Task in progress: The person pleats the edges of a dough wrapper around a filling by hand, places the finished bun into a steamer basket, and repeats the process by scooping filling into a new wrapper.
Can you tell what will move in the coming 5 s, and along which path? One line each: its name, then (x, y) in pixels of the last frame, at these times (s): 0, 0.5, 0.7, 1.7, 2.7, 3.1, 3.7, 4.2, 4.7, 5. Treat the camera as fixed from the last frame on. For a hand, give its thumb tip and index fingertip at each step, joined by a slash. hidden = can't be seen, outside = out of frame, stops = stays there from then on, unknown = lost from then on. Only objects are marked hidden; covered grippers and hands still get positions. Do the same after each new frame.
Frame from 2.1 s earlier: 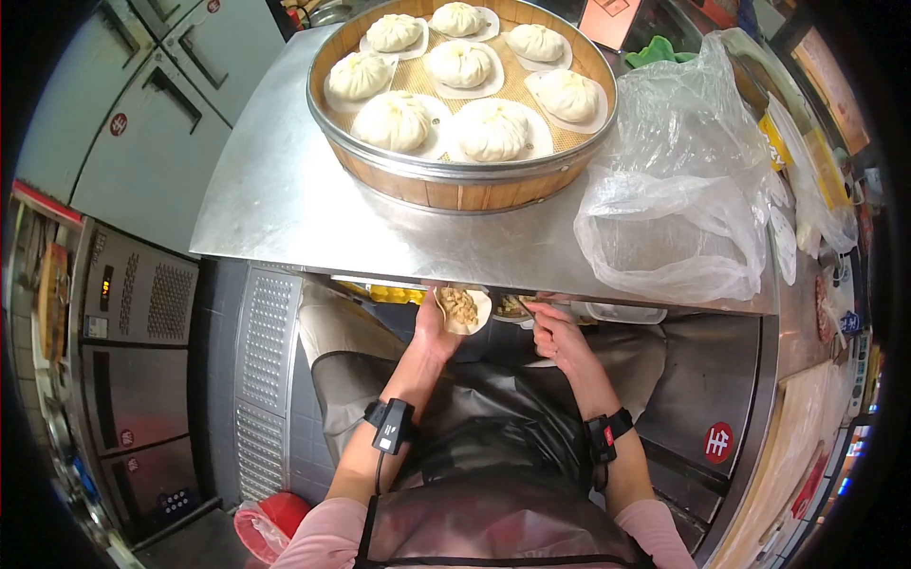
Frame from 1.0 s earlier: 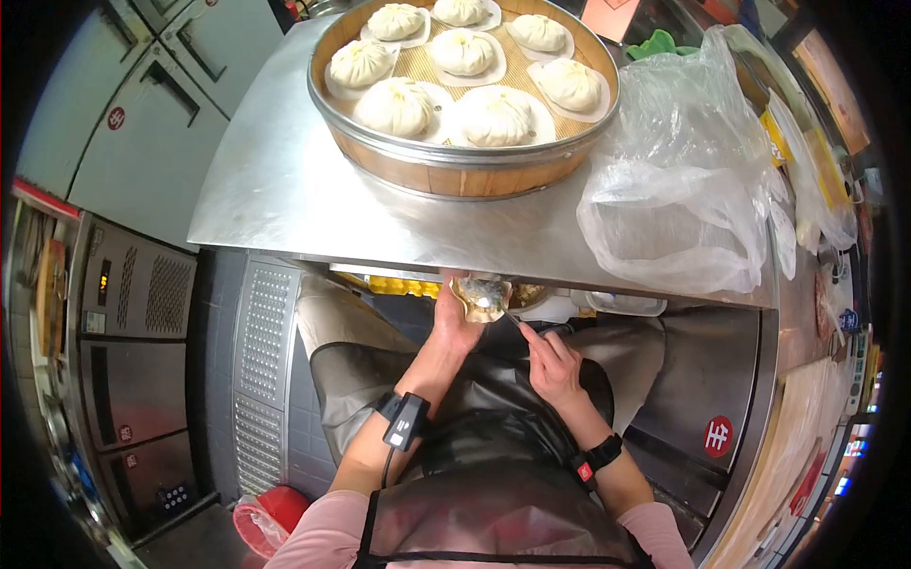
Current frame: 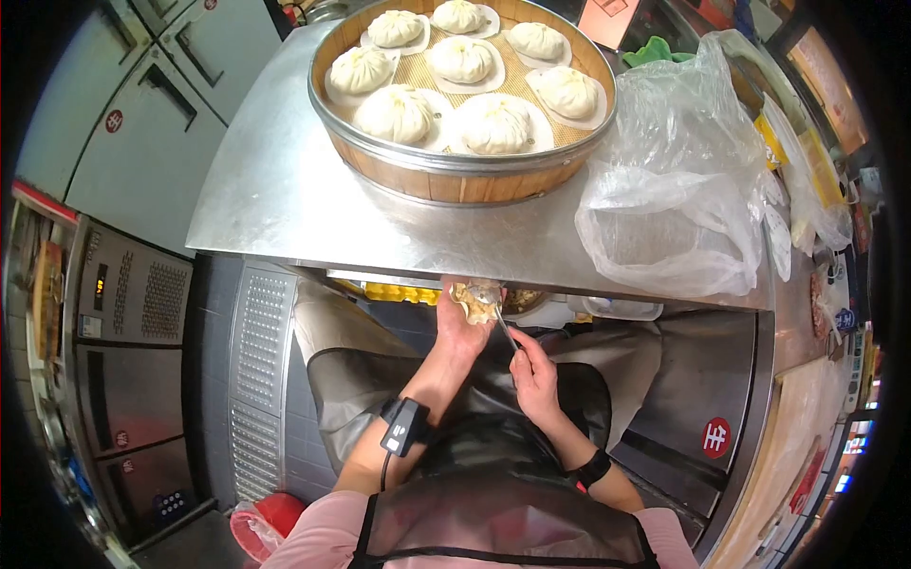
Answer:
filled dough wrapper (bun): (475, 300) (477, 304) (477, 306) (464, 314) (468, 305) (490, 334) (511, 372) (510, 380) (514, 380) (514, 392)
metal spoon: (500, 317) (506, 313) (501, 317) (539, 308) stops
left hand: (450, 274)/(473, 262) (453, 277)/(477, 266) (453, 279)/(479, 270) (442, 292)/(466, 279) (441, 279)/(466, 266) (470, 305)/(500, 297) (505, 349)/(523, 346) (521, 373)/(522, 362) (524, 364)/(531, 360) (524, 379)/(532, 375)
right hand: (518, 353)/(511, 332) (540, 351)/(529, 327) (541, 359)/(526, 335) (548, 335)/(545, 315) (528, 301)/(529, 292) (514, 328)/(520, 328) (538, 363)/(541, 360) (536, 373)/(540, 370) (542, 376)/(547, 371) (539, 386)/(543, 378)

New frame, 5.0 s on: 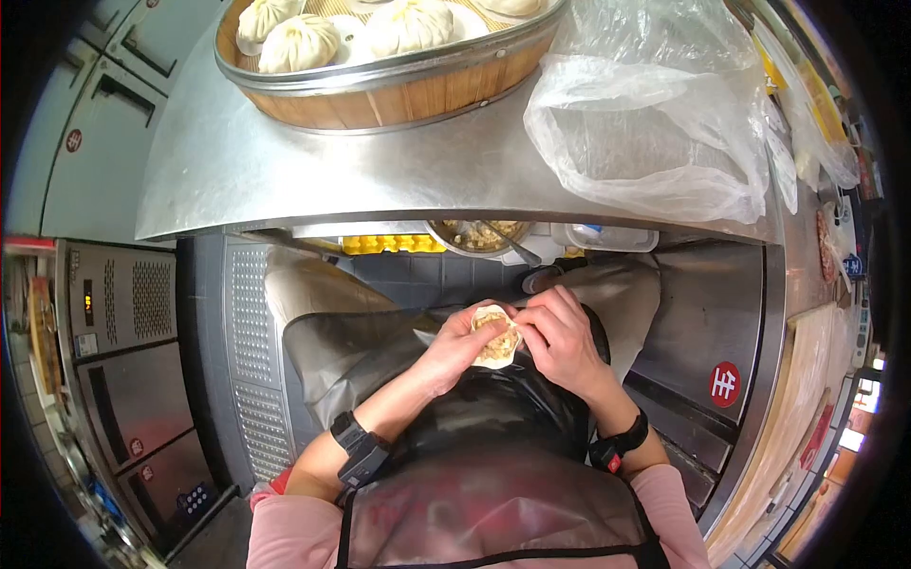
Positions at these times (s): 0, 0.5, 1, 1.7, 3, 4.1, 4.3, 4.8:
filled dough wrapper (bun): (494, 336) (492, 336) (479, 327) (490, 337) (487, 322) (494, 313) (493, 310) (489, 317)
left hand: (504, 320)/(514, 316) (500, 326)/(516, 306) (488, 309)/(492, 299) (502, 320)/(512, 314) (501, 311)/(506, 300) (503, 317)/(513, 292) (501, 310)/(512, 287) (502, 312)/(511, 301)

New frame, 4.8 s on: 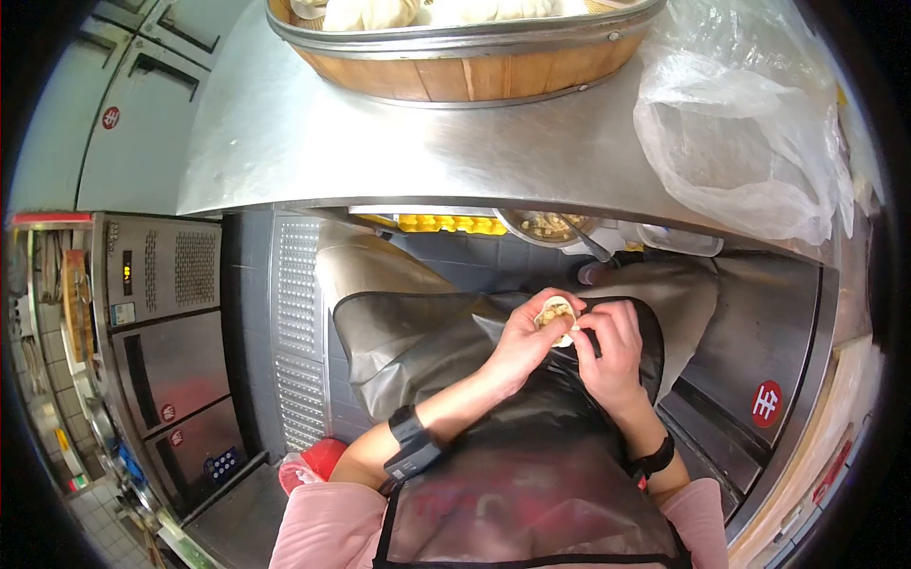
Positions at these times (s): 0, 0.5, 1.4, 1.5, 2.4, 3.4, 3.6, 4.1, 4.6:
filled dough wrapper (bun): (557, 320) (558, 326) (568, 315) (567, 313) (564, 328) (568, 318) (566, 321) (568, 328) (578, 319)
left hand: (571, 316)/(580, 305) (570, 321)/(584, 314) (577, 316)/(590, 290) (576, 310)/(589, 289) (564, 313)/(583, 309) (574, 311)/(588, 294) (572, 315)/(587, 299) (572, 320)/(591, 311) (581, 315)/(595, 288)
right hand: (577, 329)/(587, 320) (578, 337)/(584, 329) (583, 325)/(595, 325) (580, 322)/(591, 323) (579, 334)/(585, 328) (581, 321)/(590, 321) (575, 341)/(585, 336) (585, 333)/(591, 326) (594, 317)/(603, 317)

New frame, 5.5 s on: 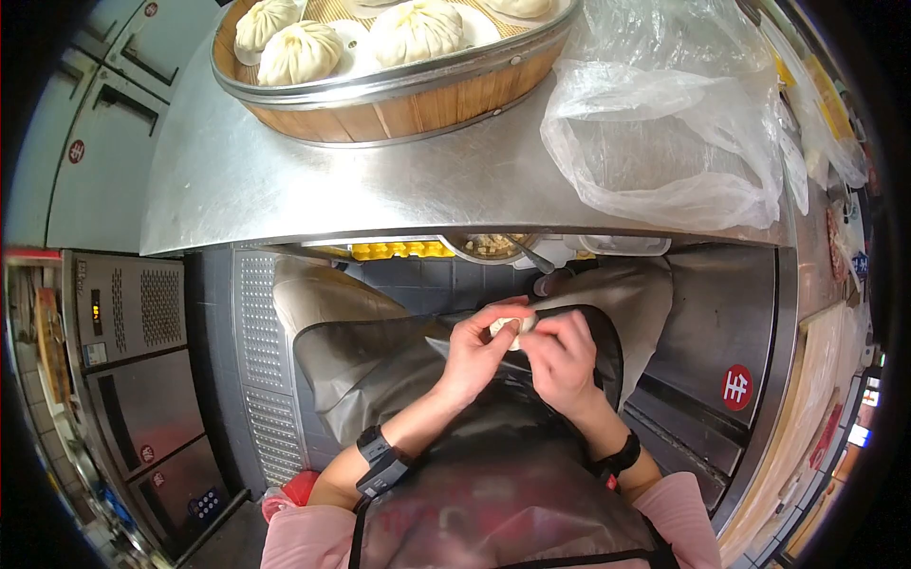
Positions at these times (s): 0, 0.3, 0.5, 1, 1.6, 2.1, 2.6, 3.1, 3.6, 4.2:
filled dough wrapper (bun): (510, 331) (511, 330) (511, 329) (504, 341) (501, 356) (496, 350) (496, 364) (494, 379) (495, 357) (487, 349)
left hand: (518, 326)/(530, 310) (517, 331)/(529, 305) (514, 333)/(529, 306) (505, 305)/(527, 307) (512, 325)/(533, 316) (486, 306)/(526, 321) (490, 307)/(523, 343) (514, 318)/(533, 355) (476, 294)/(519, 335) (462, 292)/(510, 324)
right hand: (531, 337)/(536, 335) (530, 338)/(534, 328) (527, 336)/(533, 331) (523, 337)/(532, 332) (524, 367)/(522, 350) (515, 362)/(521, 358) (517, 369)/(515, 365) (519, 391)/(512, 380) (527, 367)/(519, 348) (508, 370)/(506, 359)

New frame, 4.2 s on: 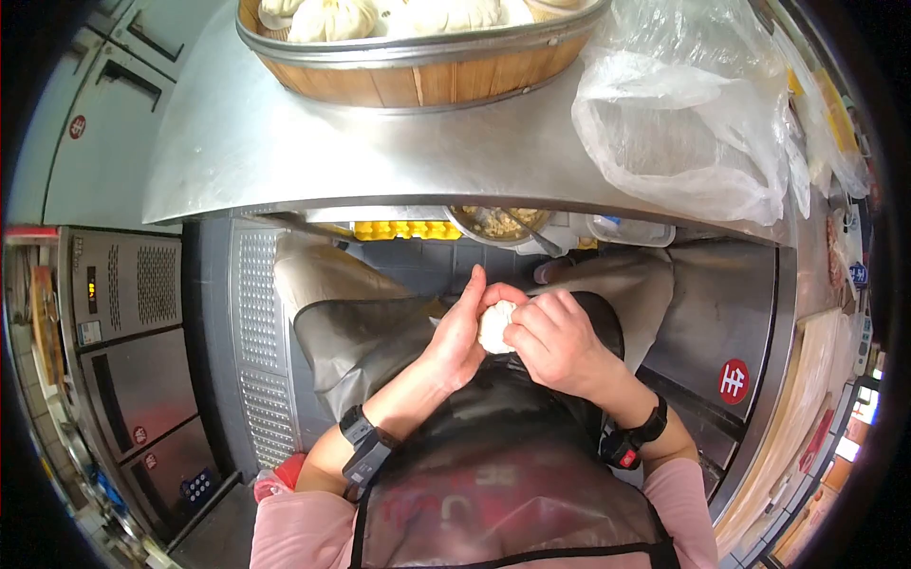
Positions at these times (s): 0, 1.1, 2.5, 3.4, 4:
filled dough wrapper (bun): (498, 327) (560, 332) (702, 291) (631, 329) (620, 338)
left hand: (474, 269)/(521, 303) (363, 239)/(406, 251) (417, 239)/(433, 262) (464, 224)/(455, 228) (481, 231)/(479, 237)
right hand: (519, 349)/(517, 337) (596, 278)/(566, 296) (719, 253)/(700, 260) (650, 297)/(633, 303) (636, 309)/(620, 314)

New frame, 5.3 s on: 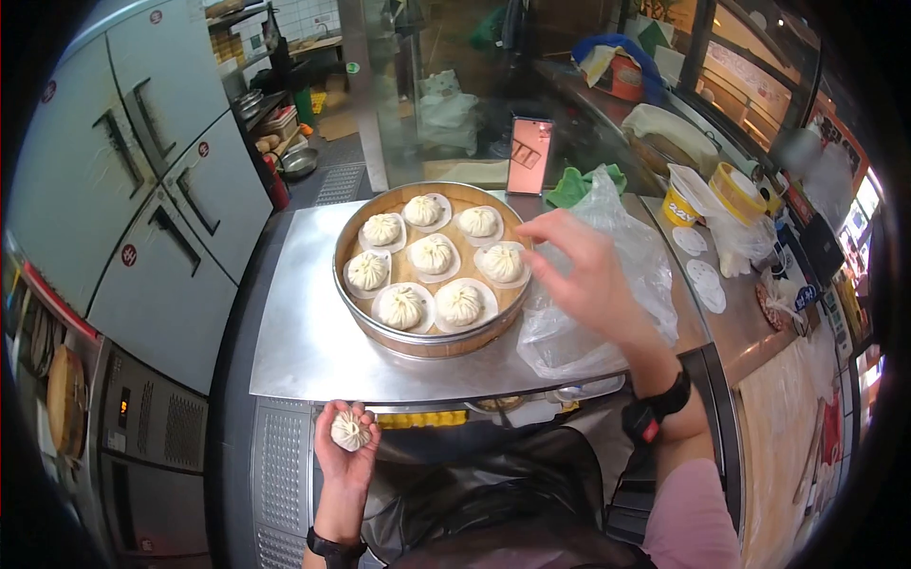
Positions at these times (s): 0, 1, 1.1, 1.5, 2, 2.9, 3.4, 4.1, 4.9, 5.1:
filled dough wrapper (bun): (350, 430) (318, 393) (355, 436) (513, 470) (721, 424) (776, 412) stops
left hand: (327, 404)/(342, 409) (290, 366)/(313, 374) (333, 402)/(359, 415) (490, 437)/(538, 439) (528, 438)/(545, 436) (429, 424)/(445, 427) (381, 432)/(396, 432) (462, 414)/(462, 418) (446, 417)/(449, 415) (384, 427)/(387, 427)
right hand: (527, 258)/(525, 234) (527, 240)/(520, 232) (555, 303)/(547, 294) (503, 500)/(498, 473) (737, 401)/(720, 400) (732, 364)/(736, 353) (565, 402)/(563, 392) (538, 461)/(539, 454) (558, 441)/(557, 429) (588, 359)/(591, 333)

